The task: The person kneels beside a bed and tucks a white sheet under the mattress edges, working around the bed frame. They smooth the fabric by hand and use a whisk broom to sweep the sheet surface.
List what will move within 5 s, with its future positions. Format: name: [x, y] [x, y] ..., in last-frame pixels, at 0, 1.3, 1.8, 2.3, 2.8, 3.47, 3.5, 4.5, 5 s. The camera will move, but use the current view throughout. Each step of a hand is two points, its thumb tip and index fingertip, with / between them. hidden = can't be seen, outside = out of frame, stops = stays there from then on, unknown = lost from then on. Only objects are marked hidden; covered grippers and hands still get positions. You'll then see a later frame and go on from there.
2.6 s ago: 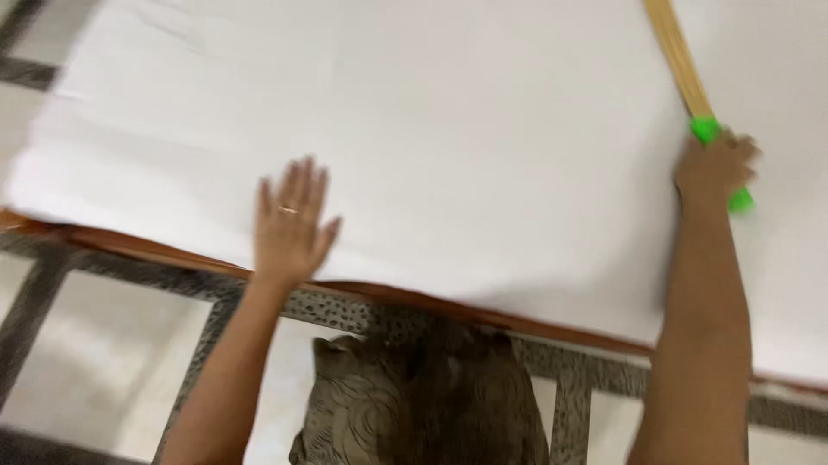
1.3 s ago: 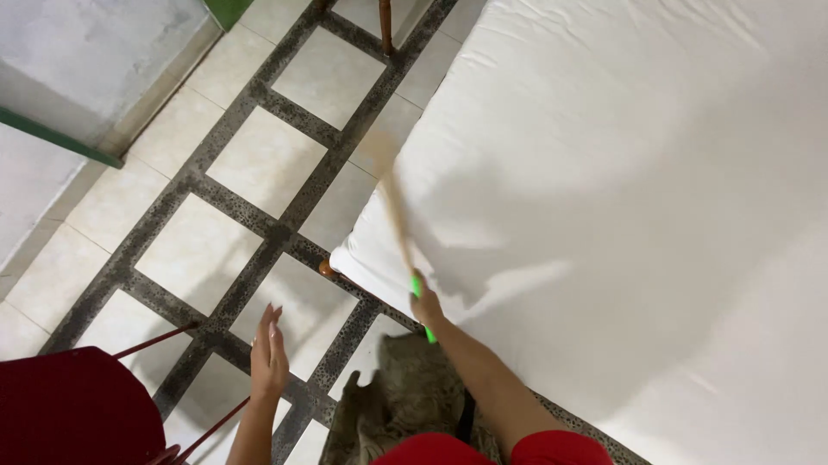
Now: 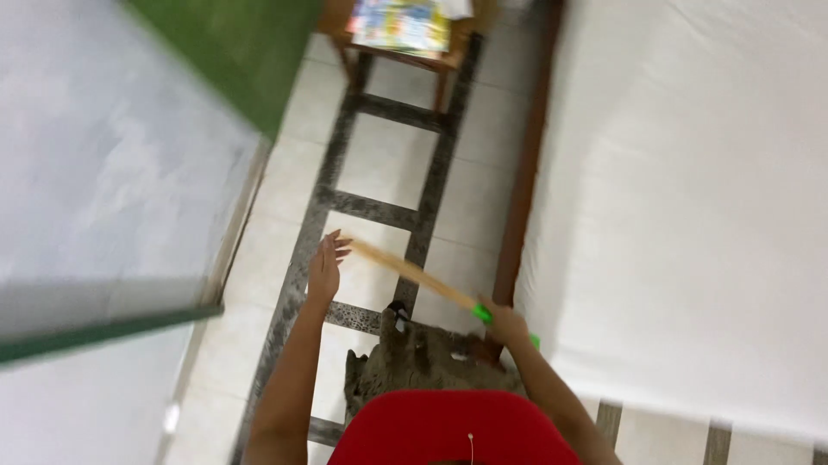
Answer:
whisk broom with green handle: [437, 287] [580, 152] [632, 143] [576, 65] [685, 121] [684, 132] [660, 128] [571, 106] [527, 23]
left hand: [329, 236]/[341, 226] [489, 71]/[494, 81] [564, 33]/[562, 50] [571, 38]/[535, 27] [573, 35]/[536, 11] [565, 37]/[531, 17] [563, 38]/[531, 18] [518, 6]/outside [554, 6]/outside
right hand: [484, 322]/[480, 295] [580, 181]/[586, 185] [635, 122]/[658, 113] [600, 41]/[611, 37] [648, 77]/[649, 81] [653, 65]/[665, 67] [642, 66]/[653, 66] [581, 90]/[589, 96] [543, 52]/[549, 55]

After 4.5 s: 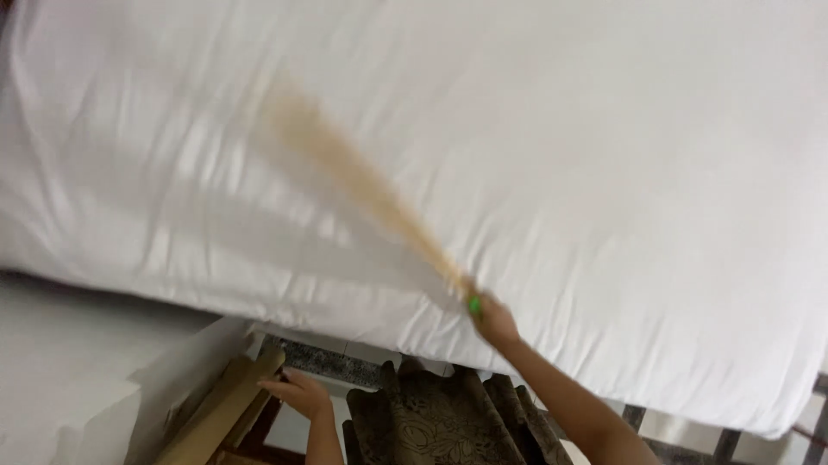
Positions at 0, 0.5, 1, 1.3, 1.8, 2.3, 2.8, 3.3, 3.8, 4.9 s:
whisk broom with green handle: [386, 209] [324, 336] [676, 355] [685, 399] [674, 423] [720, 279] [708, 239] stops
left hand: [286, 367]/[260, 383] [315, 340]/[276, 346] [499, 268]/[479, 233] [499, 274]/[475, 239] [503, 272]/[477, 235] [488, 287]/[469, 257] [527, 327]/[522, 318] [550, 342]/[532, 318] [563, 349]/[558, 329] [555, 348]/[562, 336]
right hand: [468, 302]/[468, 282] [426, 389]/[413, 359] [617, 369]/[602, 368] [624, 396]/[616, 401] [612, 414]/[614, 424] [689, 318]/[705, 318] [617, 365]/[615, 363] [626, 370]/[627, 363] [607, 371]/[623, 355] [615, 374]/[625, 365]

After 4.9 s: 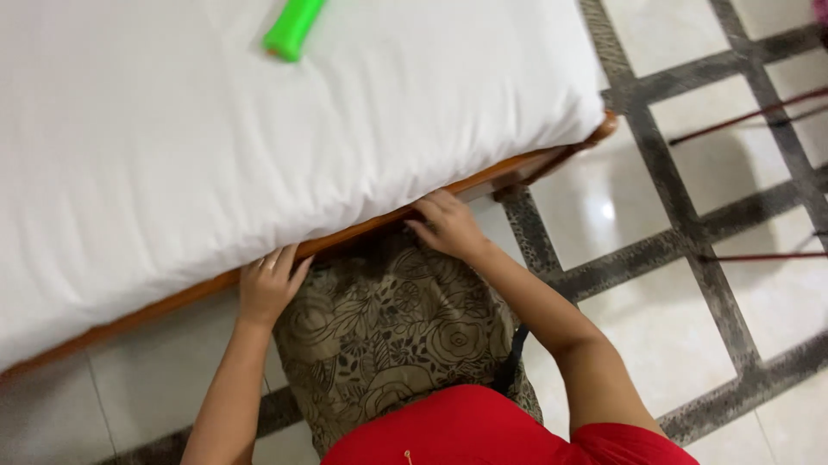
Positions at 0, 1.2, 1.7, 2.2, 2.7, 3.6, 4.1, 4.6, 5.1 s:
left hand: [309, 260]/[291, 241] [308, 267]/[291, 244] [297, 257]/[287, 237] [299, 227]/[287, 207] [305, 237]/[297, 217] [333, 255]/[332, 234] [334, 257]/[327, 242] [345, 221]/[339, 215] [165, 333]/[136, 328]
right hand: [409, 224]/[411, 203] [533, 156]/[542, 143] [532, 169]/[539, 148] [541, 181]/[545, 155] [543, 173]/[540, 160] [475, 196]/[492, 157] [472, 220]/[488, 189] [442, 225]/[447, 162] [275, 312]/[250, 282]

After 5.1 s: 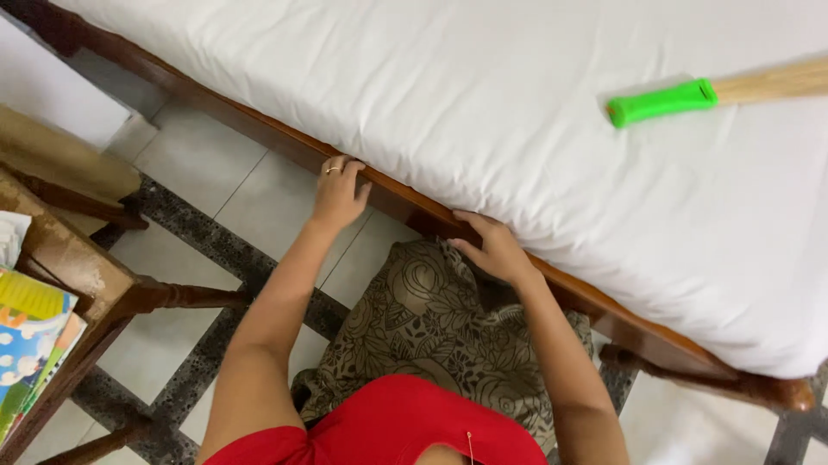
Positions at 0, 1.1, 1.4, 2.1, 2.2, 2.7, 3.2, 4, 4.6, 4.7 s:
left hand: [367, 185]/[360, 165] [376, 175]/[364, 144] [384, 160]/[371, 137] [356, 177]/[357, 167] [371, 176]/[375, 167] [446, 183]/[471, 126] [424, 179]/[441, 141] [410, 143]/[429, 140] [382, 131]/[416, 115] [382, 126]/[422, 117]
right hand: [452, 244]/[456, 211] [435, 257]/[447, 208] [426, 242]/[449, 205] [468, 172]/[429, 132] [463, 160]/[427, 134] [563, 268]/[562, 246] [574, 290]/[573, 263] [601, 316]/[626, 314] [601, 282]/[617, 279] [600, 273]/[603, 272]

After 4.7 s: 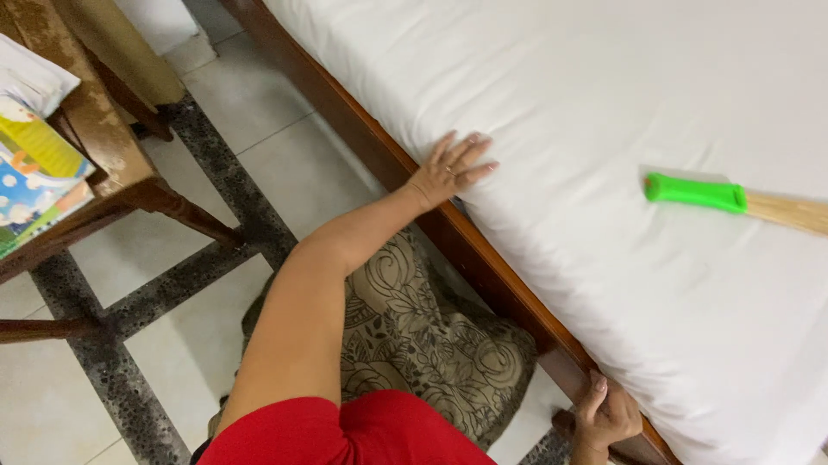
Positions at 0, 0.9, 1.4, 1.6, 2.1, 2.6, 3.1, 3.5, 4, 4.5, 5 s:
left hand: [449, 154]/[495, 162] [291, 62]/[294, 60] [310, 59]/[316, 71] [321, 67]/[332, 78] [314, 64]/[326, 71] [309, 25]/[340, 47] [301, 37]/[330, 66] [362, 53]/[353, 10] [373, 122]/[371, 64] [424, 158]/[475, 94] [474, 144]/[506, 140]
right hand: [601, 371]/[602, 371] [483, 181]/[507, 148] [483, 169]/[503, 138] [482, 167]/[503, 136] [482, 165]/[504, 133] [481, 166]/[503, 139] [407, 144]/[424, 91] [369, 176]/[370, 137] [386, 179]/[393, 151] [534, 233]/[552, 206] [781, 301]/[814, 298]

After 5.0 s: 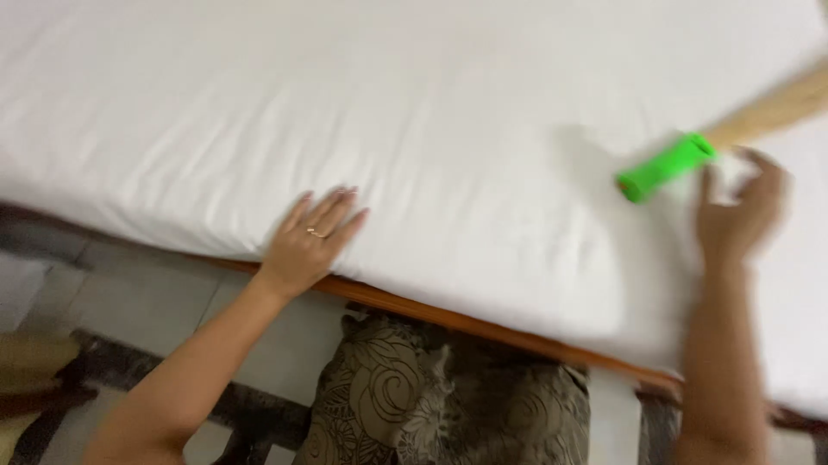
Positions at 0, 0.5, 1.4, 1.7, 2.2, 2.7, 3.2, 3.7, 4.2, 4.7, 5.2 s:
whisk broom with green handle: [750, 123] [703, 161] [125, 306] [136, 97] outside outside outside outside outside outside outside
left hand: [335, 223]/[361, 204] [346, 255]/[358, 242] [82, 464]/[90, 407] outside outside outside outside outside outside outside outside
right hand: [709, 186]/[735, 170] [674, 189]/[688, 169] [304, 418]/[285, 337] [288, 233]/[297, 198] [301, 48]/[333, 28] [168, 20]/[170, 16] outside [103, 101]/[7, 26] [127, 107]/[99, 73] [223, 115]/[233, 106] [169, 101]/[177, 5]

